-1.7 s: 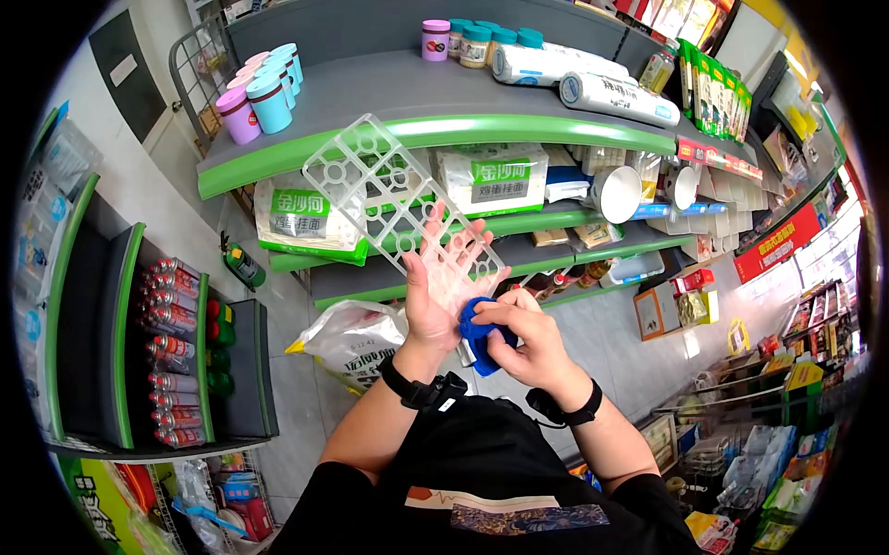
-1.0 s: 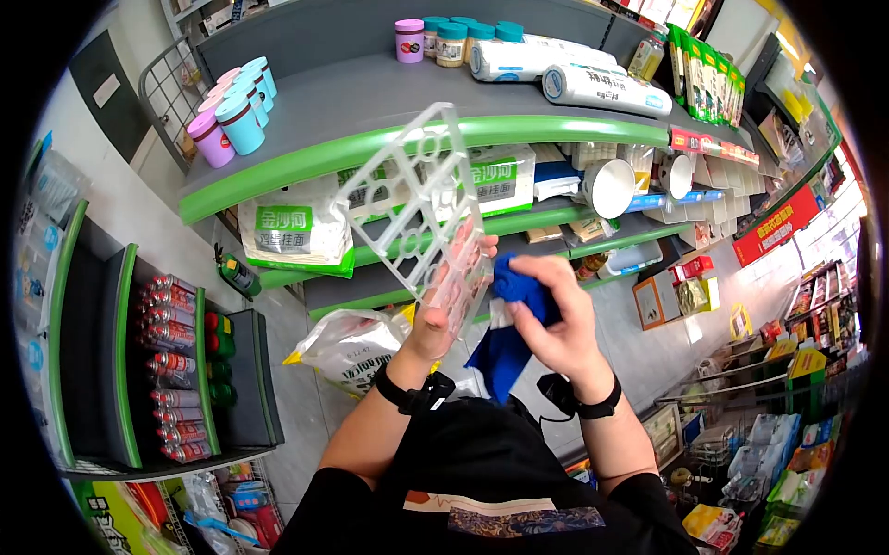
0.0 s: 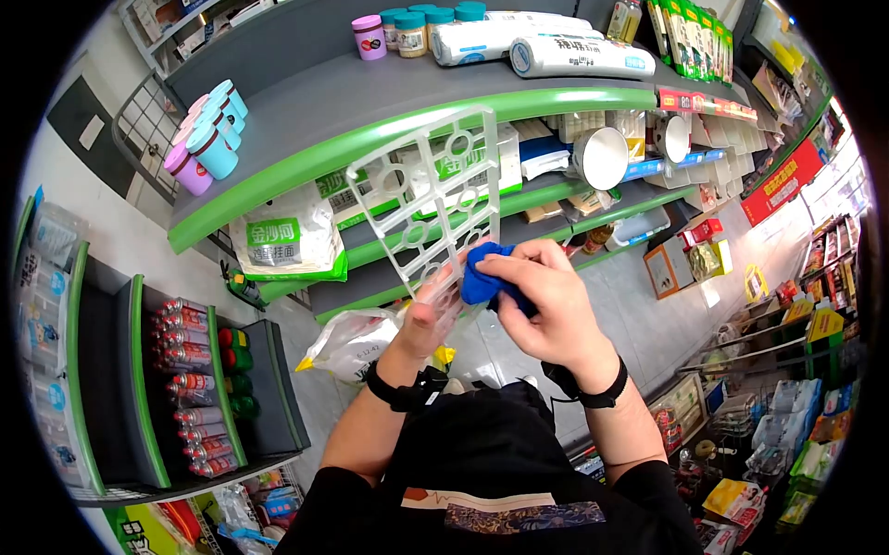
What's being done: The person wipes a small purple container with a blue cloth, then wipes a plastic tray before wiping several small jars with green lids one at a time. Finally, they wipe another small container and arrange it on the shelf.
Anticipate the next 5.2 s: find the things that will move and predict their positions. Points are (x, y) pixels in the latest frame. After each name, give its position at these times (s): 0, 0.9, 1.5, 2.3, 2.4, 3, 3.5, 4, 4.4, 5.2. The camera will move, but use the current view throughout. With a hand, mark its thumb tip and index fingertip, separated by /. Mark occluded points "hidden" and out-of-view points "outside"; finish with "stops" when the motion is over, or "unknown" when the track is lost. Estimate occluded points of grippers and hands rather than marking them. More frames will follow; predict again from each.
clear plastic grid tray: (436, 215) (477, 225) (486, 221) (512, 260) (504, 258) (502, 254) (508, 244) (534, 237) (527, 246) (520, 286)
blue cloth: (490, 277) (499, 287) (510, 284) (515, 306) (539, 304) (509, 296) (559, 291) (559, 298) (613, 235) (510, 247)
left hand: (408, 310)/(477, 242) (448, 300)/(481, 267) (429, 269)/(515, 258) (465, 281)/(511, 300) (449, 266)/(515, 296) (456, 261)/(515, 295) (452, 248)/(523, 281) (511, 271)/(501, 261) (520, 294)/(508, 230) (491, 293)/(517, 264)
right hand: (508, 300)/(485, 270) (511, 303)/(500, 277) (524, 314)/(510, 281) (531, 321)/(517, 308) (549, 317)/(540, 305) (528, 315)/(519, 299) (569, 288)/(565, 263) (554, 274)/(558, 263) (648, 209)/(651, 187) (527, 276)/(527, 249)

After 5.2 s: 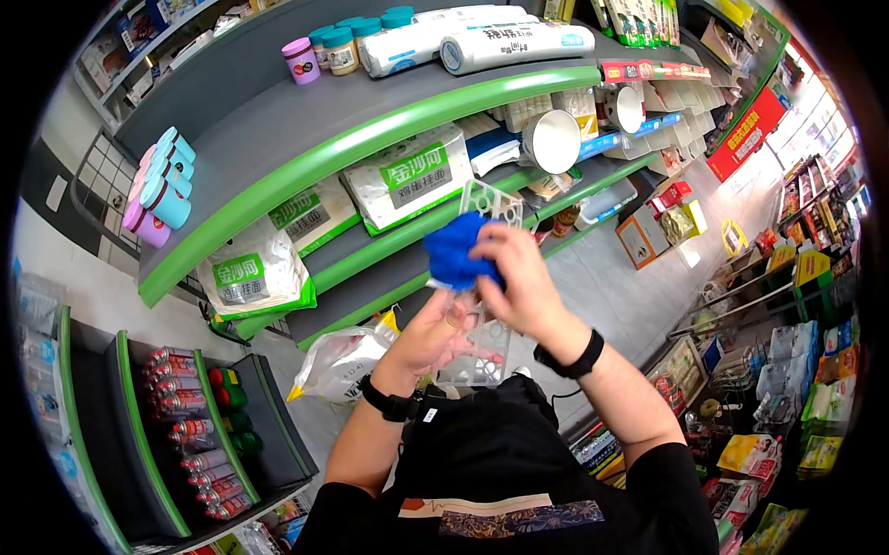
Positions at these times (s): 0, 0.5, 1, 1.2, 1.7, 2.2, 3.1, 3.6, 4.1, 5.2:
clear plastic grid tray: (479, 289) (455, 263) (484, 313) (474, 302) (427, 266) (460, 254) (607, 252) (521, 255) (326, 203) (262, 142)
blue cloth: (461, 251) (448, 305) (496, 279) (466, 242) (493, 353) (484, 326) (617, 221) (570, 308) (622, 135) (580, 33)
left hand: (448, 301)/(474, 265) (410, 272)/(443, 246) (445, 286)/(487, 277) (430, 274)/(476, 260) (379, 253)/(415, 231) (423, 241)/(444, 222) (606, 238)/(604, 242) (524, 253)/(500, 233) (408, 228)/(331, 207) (290, 161)/(278, 113)
right hand: (484, 277)/(478, 251) (460, 344)/(455, 322) (520, 255)/(520, 240) (504, 263)/(501, 241) (510, 342)/(503, 330) (498, 359)/(489, 348) (635, 213)/(637, 200) (606, 318)/(596, 309) (656, 112)/(647, 98) (323, 128)/(308, 111)

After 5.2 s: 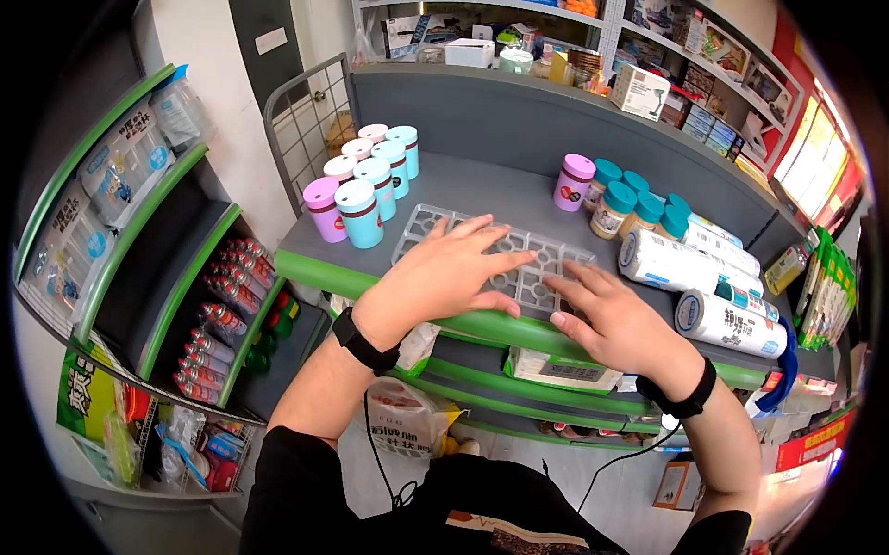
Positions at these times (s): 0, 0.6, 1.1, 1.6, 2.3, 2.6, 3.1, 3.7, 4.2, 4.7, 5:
clear plastic grid tray: (496, 261) (480, 243) (482, 242) stops
blue cloth: (782, 372) (782, 372) (782, 372) (784, 363) (787, 354) (789, 343) (799, 374) (720, 450) (679, 467) (567, 494) (501, 513)
small jar with green lid: (613, 210) (613, 210) (613, 210) (613, 210) (614, 207) (603, 200) (665, 222) hidden hidden (542, 489) (503, 496)
left hand: (507, 311)/(531, 254) (479, 308)/(473, 256) (482, 307)/(478, 247) (496, 343)/(499, 333) (640, 224)/(620, 194) (637, 220)/(606, 191) (705, 266)/(709, 214) (707, 458)/(726, 426) (646, 479)/(672, 452) (537, 507)/(555, 477) (484, 506)/(494, 486)
right hand: (559, 321)/(557, 280) (524, 305)/(530, 263) (541, 300)/(551, 253) (745, 291)/(749, 286) (793, 349)/(797, 342) (789, 351)/(798, 342) (815, 374)/(813, 366) (724, 466)/(741, 449) (688, 469)/(700, 454) (561, 500)/(585, 485) (511, 483)/(519, 480)

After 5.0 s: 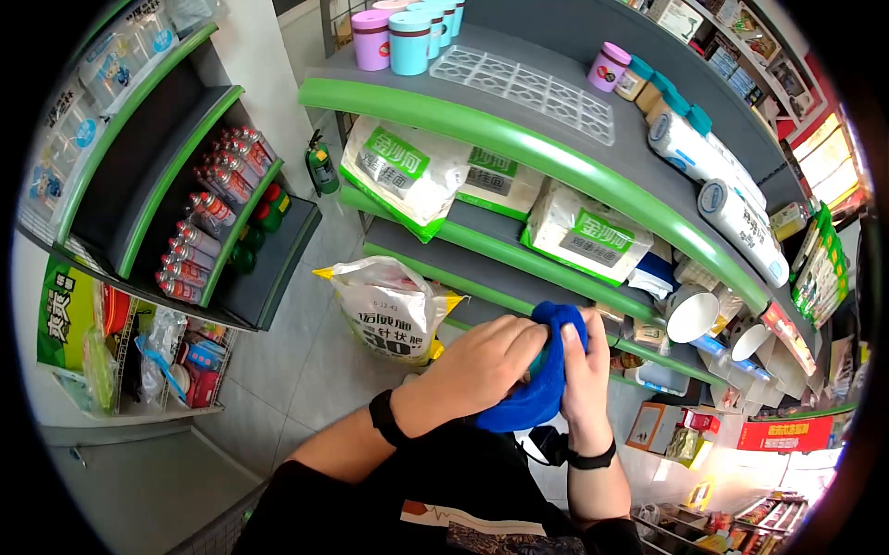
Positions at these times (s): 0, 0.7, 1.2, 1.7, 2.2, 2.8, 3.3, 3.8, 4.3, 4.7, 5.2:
blue cloth: (542, 375) (437, 363) (423, 376) (525, 423) (649, 476) (685, 474) (683, 472) (654, 469) (657, 493) (645, 491) (609, 471)
small jar with green lid: (536, 361) (449, 365) (429, 355) (498, 384) (595, 429) (623, 428) (646, 427) (614, 432) (604, 453) (577, 438) (564, 436)
left hand: (523, 364)/(539, 334) (429, 366)/(439, 336) (417, 360)/(429, 330) (508, 392)/(520, 367) (612, 447)/(632, 421) (672, 432)/(673, 421) (668, 439)/(670, 429) (637, 437)/(644, 428) (632, 447)/(632, 445) (609, 431)/(620, 431) (593, 435)/(597, 432)
right hand: (557, 331)/(563, 331) (448, 347)/(468, 343) (448, 336)/(448, 340) (537, 361)/(524, 368) (651, 415)/(634, 417) (659, 453)/(662, 435) (646, 467)/(665, 439) (618, 466)/(641, 440) (646, 469)/(645, 467) (630, 464)/(630, 442) (621, 420)/(599, 415)

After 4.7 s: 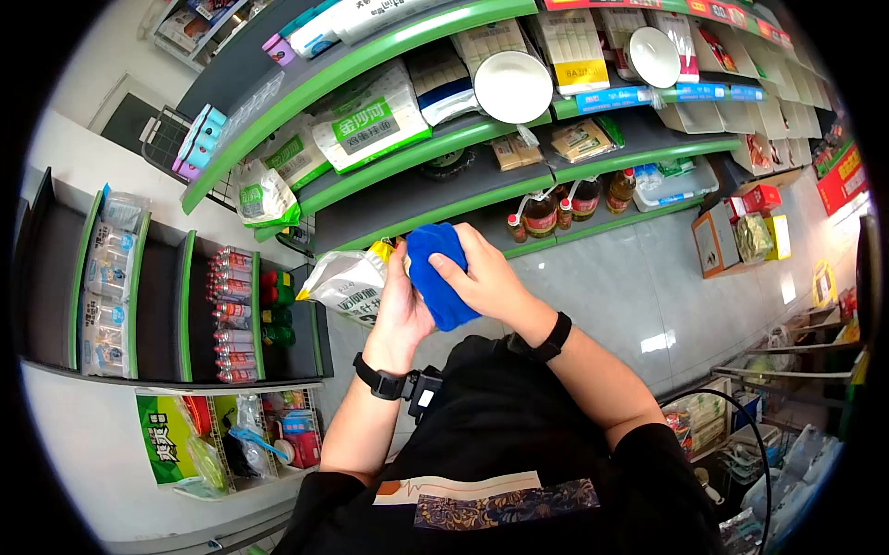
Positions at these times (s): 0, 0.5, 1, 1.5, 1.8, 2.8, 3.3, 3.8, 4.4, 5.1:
blue cloth: (439, 273) (441, 272) (403, 261) (467, 263) (461, 255) (481, 313) (479, 312) (501, 280) (532, 298) (434, 287)
small jar with green lid: (410, 271) (424, 285) (429, 268) (434, 251) (441, 237) (466, 308) (459, 302) (475, 294) (511, 276) (457, 264)
left hand: (402, 241)/(441, 236) (405, 258)/(439, 254) (383, 246)/(421, 235) (420, 239)/(451, 234) (436, 232)/(466, 234) (467, 300)/(474, 308) (459, 289)/(470, 293) (465, 259)/(474, 270) (522, 251)/(536, 275) (447, 260)/(472, 281)
right hand: (435, 256)/(446, 237) (447, 227)/(436, 239) (389, 276)/(418, 248) (449, 246)/(455, 238) (452, 236)/(460, 241) (456, 319)/(475, 314) (472, 318)/(474, 316) (470, 283)/(482, 283) (550, 293)/(553, 282) (420, 285)/(454, 277)

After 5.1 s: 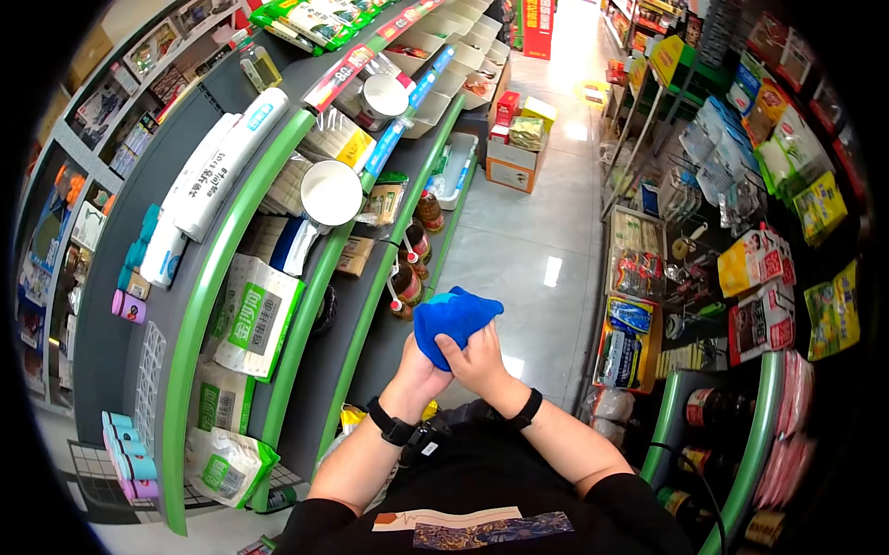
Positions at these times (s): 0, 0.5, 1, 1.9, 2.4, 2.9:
blue cloth: (450, 323) (458, 412) (481, 442) (456, 532) (416, 501) (340, 456)
small jar with green lid: (439, 304) (444, 385) (453, 430) (428, 516) (390, 494) (310, 478)
left hand: (431, 308)/(458, 302) (416, 371)/(468, 378) (437, 426)/(489, 422) (413, 515)/(446, 502) (375, 490)/(388, 485) (291, 482)/(293, 460)
right hand: (442, 331)/(451, 306) (443, 418)/(455, 390) (477, 442)/(484, 423) (457, 551)/(445, 519) (412, 510)/(406, 486) (334, 458)/(321, 451)

